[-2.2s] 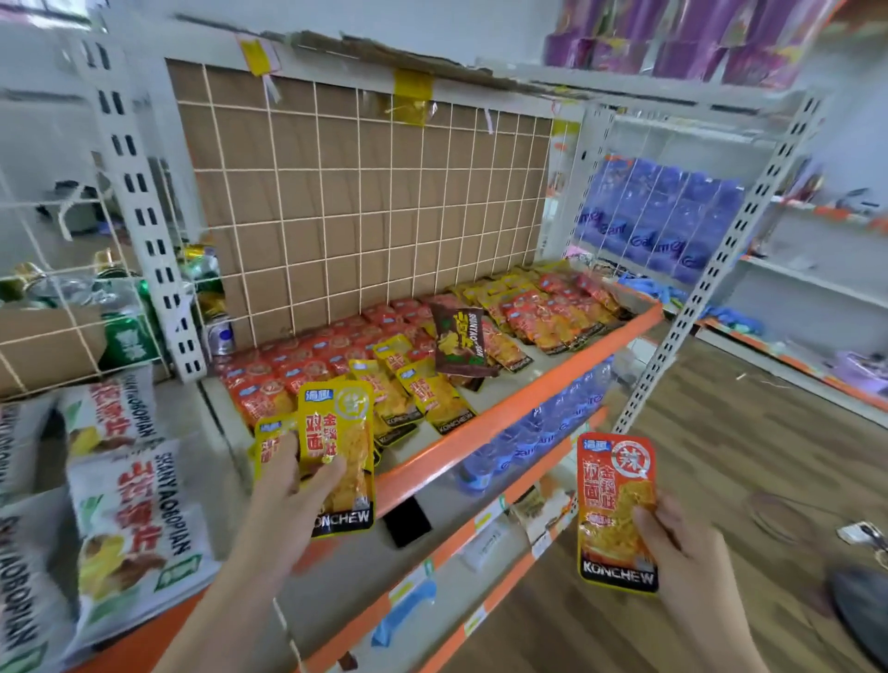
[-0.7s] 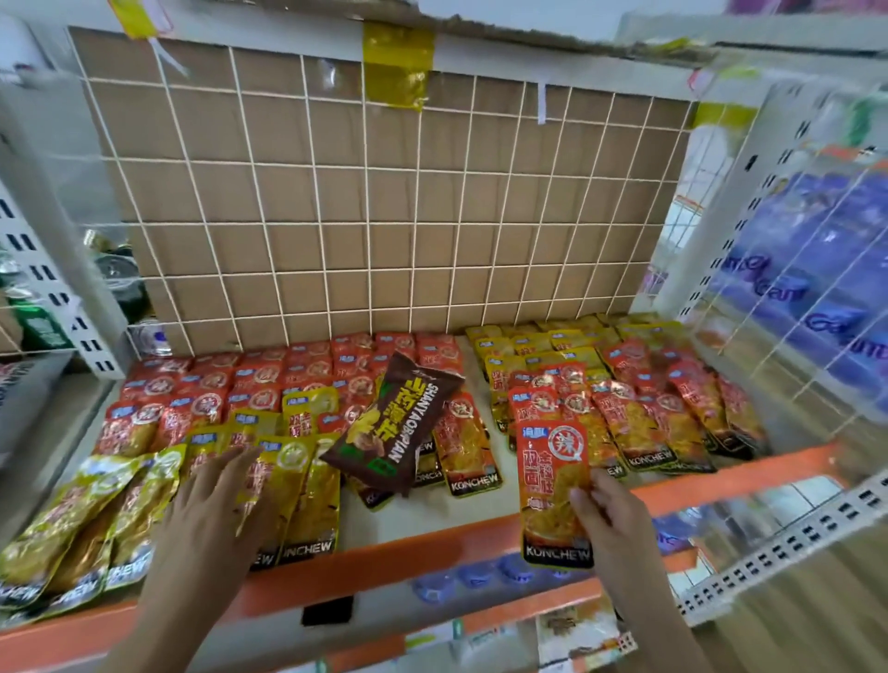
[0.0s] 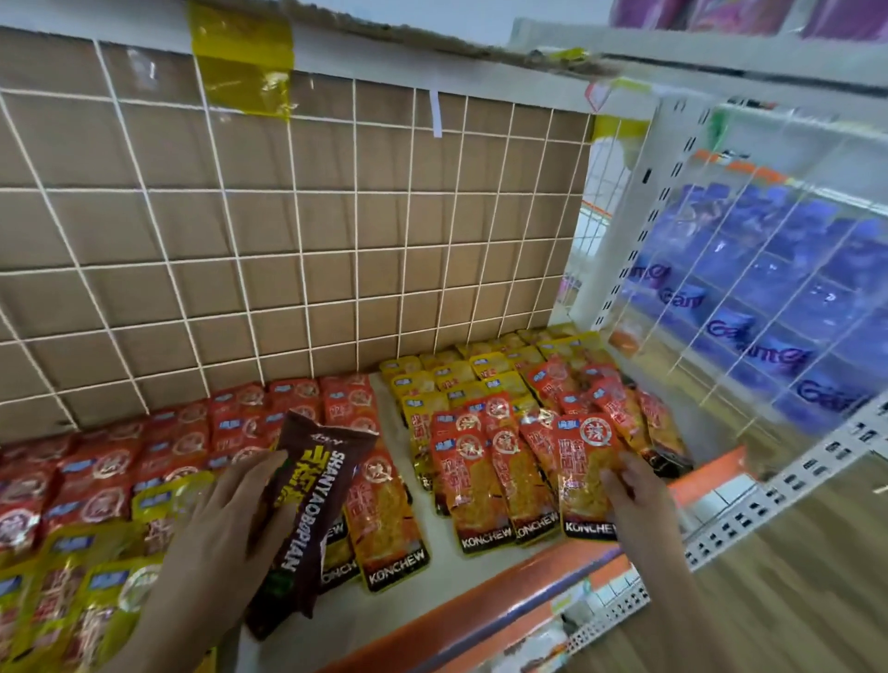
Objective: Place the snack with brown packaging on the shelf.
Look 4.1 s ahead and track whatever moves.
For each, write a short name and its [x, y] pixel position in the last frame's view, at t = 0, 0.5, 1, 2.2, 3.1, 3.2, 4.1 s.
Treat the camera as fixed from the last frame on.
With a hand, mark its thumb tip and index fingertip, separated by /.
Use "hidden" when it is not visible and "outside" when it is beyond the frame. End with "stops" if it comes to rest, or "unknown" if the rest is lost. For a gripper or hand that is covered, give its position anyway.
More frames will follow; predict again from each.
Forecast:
red Konchew snack packet: [588, 475] [563, 462] [560, 461] hidden hidden hidden hidden
brown yam chips bag: [305, 513] [312, 495] [308, 497] hidden hidden hidden hidden
left hand: [298, 498]/[279, 463] [350, 492]/[294, 427] [333, 514]/[277, 444] unknown
right hand: [600, 467]/[604, 445] [578, 460]/[581, 436] [563, 465]/[562, 432] [144, 624]/[153, 556] unknown

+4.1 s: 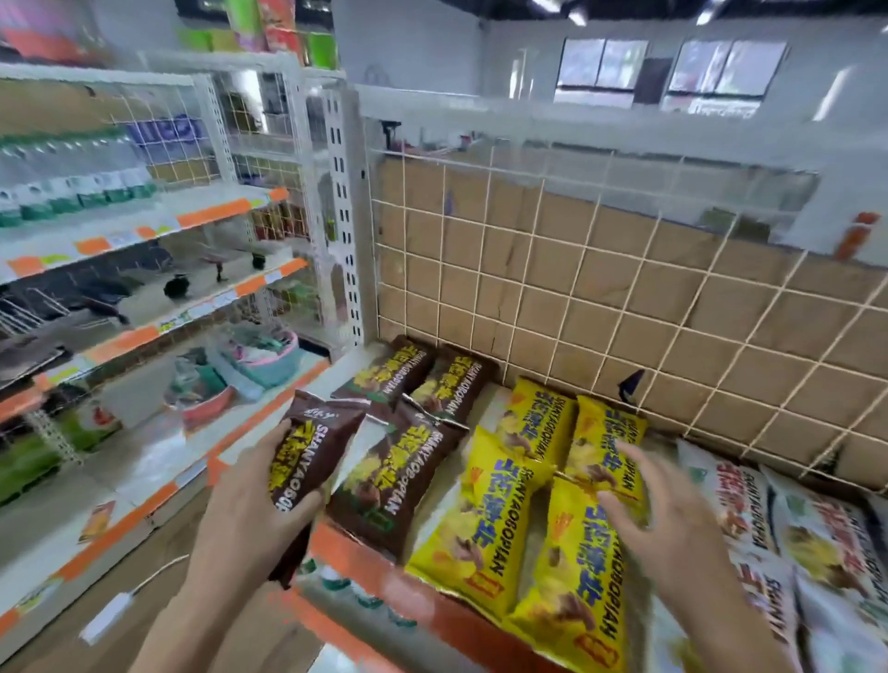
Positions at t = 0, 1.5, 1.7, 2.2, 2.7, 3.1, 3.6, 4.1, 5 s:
brown yam chips bag: [301, 472] [341, 442] [334, 455] [335, 445] stops
left hand: [316, 495]/[290, 421] [363, 415]/[362, 383] [374, 389]/[375, 361] [385, 382]/[397, 362] [396, 384]/[425, 355] [395, 368]/[425, 348] [405, 374]/[411, 343] [377, 371]/[388, 347] [337, 505]/[376, 436]
right hand: [600, 497]/[605, 448] [519, 461]/[538, 419] [485, 414]/[501, 378] [419, 387]/[439, 355] [421, 382]/[448, 350] [419, 380]/[445, 350] [421, 374]/[446, 349] [410, 366]/[422, 358] [367, 380]/[374, 390]

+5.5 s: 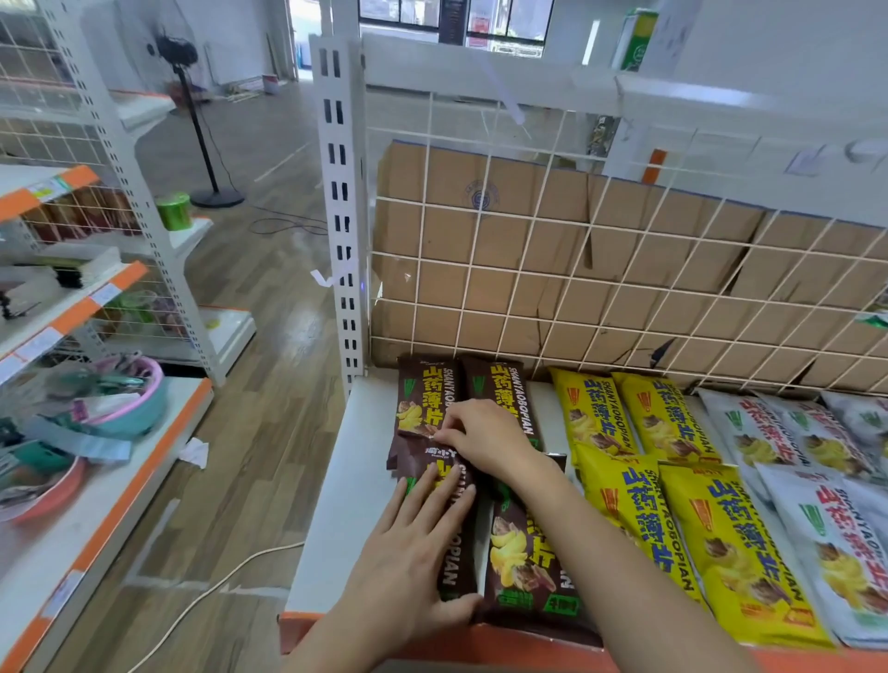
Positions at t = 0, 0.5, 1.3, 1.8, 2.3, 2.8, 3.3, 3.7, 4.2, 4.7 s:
brown yam chips bag: [433, 525] [432, 520] [424, 523] [424, 523] [424, 523] [432, 522] [427, 515] [412, 518] stops
brown yam chips bag: [536, 552] [533, 537] [538, 542] [525, 524] stops
left hand: [482, 608]/[466, 494] [479, 607]/[450, 492] [586, 594]/[561, 506] [580, 606]/[541, 496] [581, 608]/[525, 506] [476, 521]/[437, 462] [456, 508]/[415, 447] [510, 505]/[483, 455] [653, 439]/[625, 411] [631, 429]/[604, 398]
right hand: [432, 426]/[441, 433] [529, 434]/[537, 435] [518, 443]/[529, 446] [507, 426]/[512, 425] [510, 423]/[517, 424] [524, 458]/[521, 423] [485, 514]/[511, 444] [597, 482]/[583, 437] [670, 434]/[676, 398] [649, 439]/[665, 386]

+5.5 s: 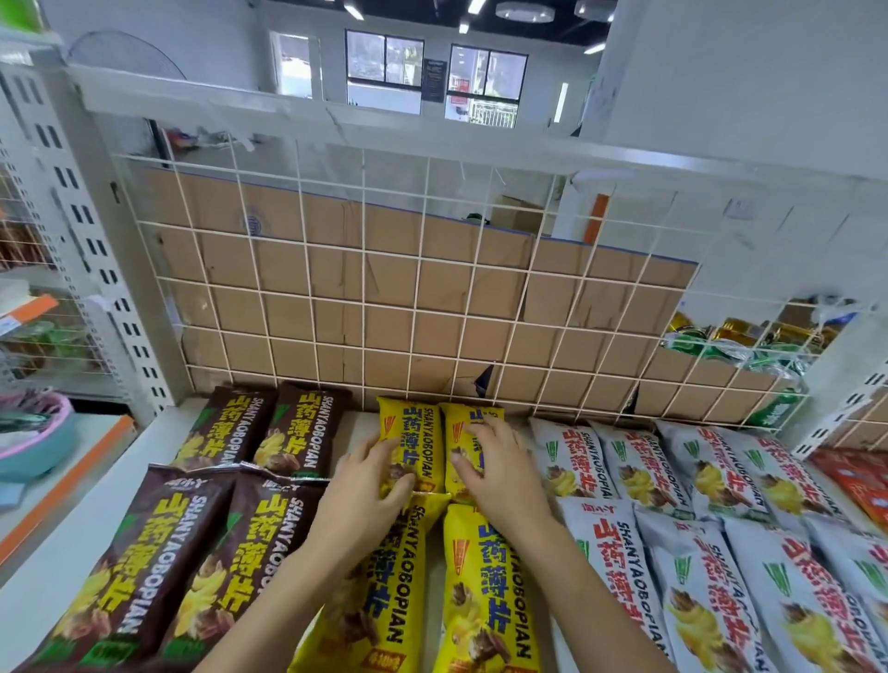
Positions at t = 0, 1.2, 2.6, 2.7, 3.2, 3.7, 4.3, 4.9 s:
yellow yam chips bag: [377, 590] [396, 563] [381, 574] [381, 574] [381, 574] [392, 573] [399, 575] [397, 542]
yellow yam chips bag: [488, 594] [488, 594] [499, 600] [495, 595] [496, 586] [488, 593] [485, 591] [494, 549]
left hand: [414, 465]/[401, 424] [451, 594]/[383, 496] outside/[516, 554] outside/[530, 570] outside/[533, 584] [430, 561]/[404, 486] [439, 591]/[423, 505] [493, 539]/[495, 487]
right hand: [452, 446]/[462, 418] [397, 466]/[407, 475] [487, 494]/[495, 507] [488, 483]/[493, 499] [492, 483]/[499, 496] [453, 546]/[477, 478] [446, 564]/[484, 489] [603, 525]/[616, 483]

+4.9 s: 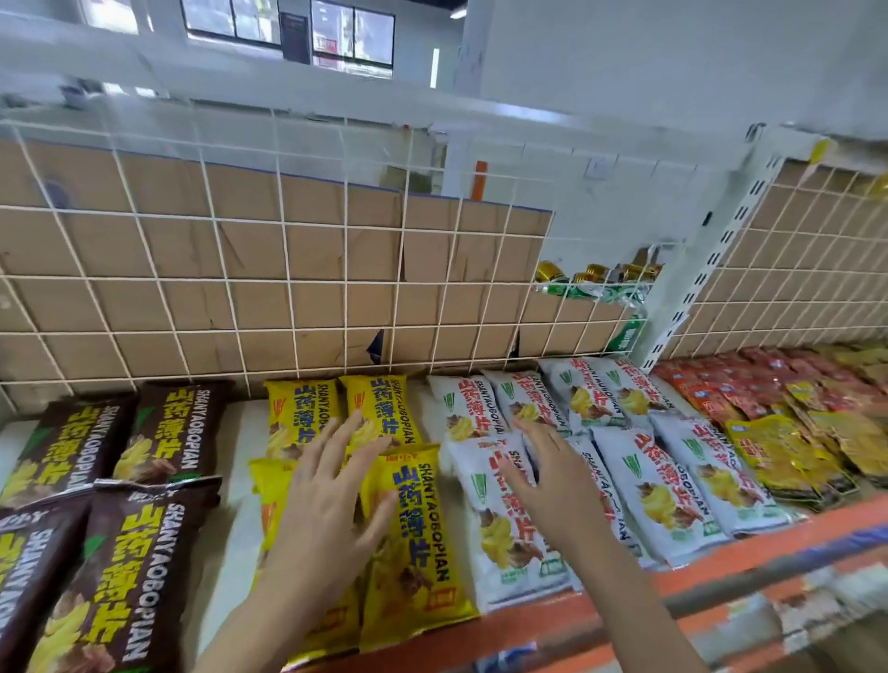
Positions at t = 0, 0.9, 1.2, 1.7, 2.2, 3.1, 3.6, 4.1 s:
left hand: [397, 488]/[395, 441] [496, 401]/[481, 371] [491, 399]/[472, 366] [493, 393]/[477, 365] [547, 393]/[532, 363] [568, 421]/[538, 364] [604, 394]/[579, 359] [642, 397]/[588, 360]
right hand: [497, 453]/[506, 415] [498, 400]/[490, 366] [501, 399]/[492, 367] [498, 389]/[508, 361] [549, 384]/[550, 352] [555, 405]/[542, 365] [604, 389]/[594, 359] [602, 396]/[587, 355]

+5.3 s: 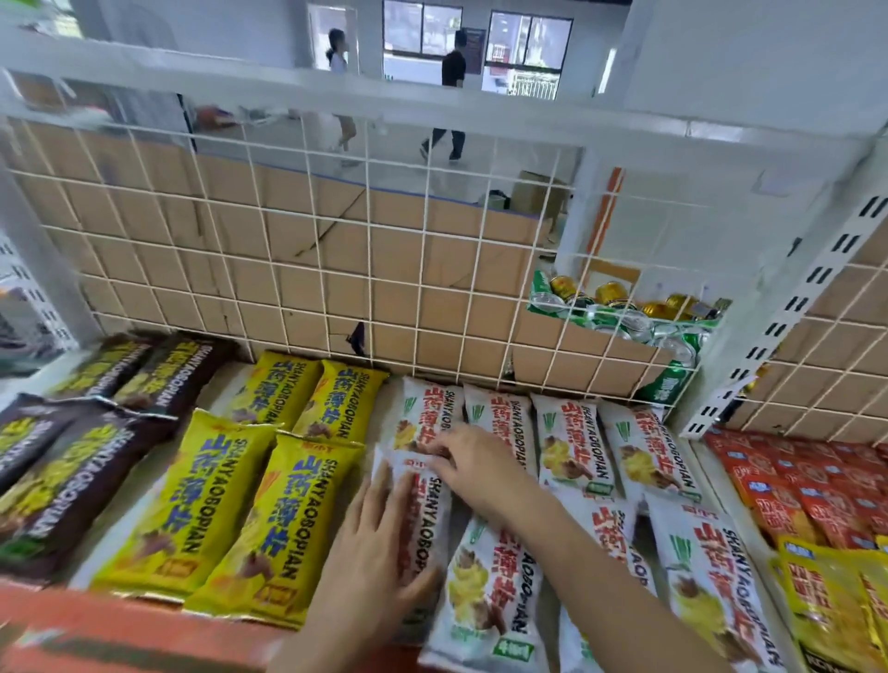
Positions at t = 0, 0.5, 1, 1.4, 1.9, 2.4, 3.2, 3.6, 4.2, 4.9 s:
white yam chips bag: [493, 590] [493, 590] [514, 574] [509, 566] [504, 553] [506, 551] [504, 543] [501, 550] [516, 540] [510, 540]
left hand: [442, 566]/[406, 498] [446, 585]/[416, 509] [546, 595]/[520, 552] [552, 633]/[521, 527] [558, 639]/[511, 518] [562, 641]/[521, 515] [564, 614]/[530, 512] [636, 545]/[599, 491] [552, 554]/[483, 532] [567, 584]/[473, 519]
right hand: [425, 450]/[425, 442] [426, 446]/[435, 467] [495, 479]/[512, 490] [493, 462]/[507, 473] [497, 448]/[505, 461] [505, 451]/[524, 461] [616, 442]/[612, 449] [652, 492]/[637, 475] [520, 446]/[514, 458] [482, 449]/[501, 461]

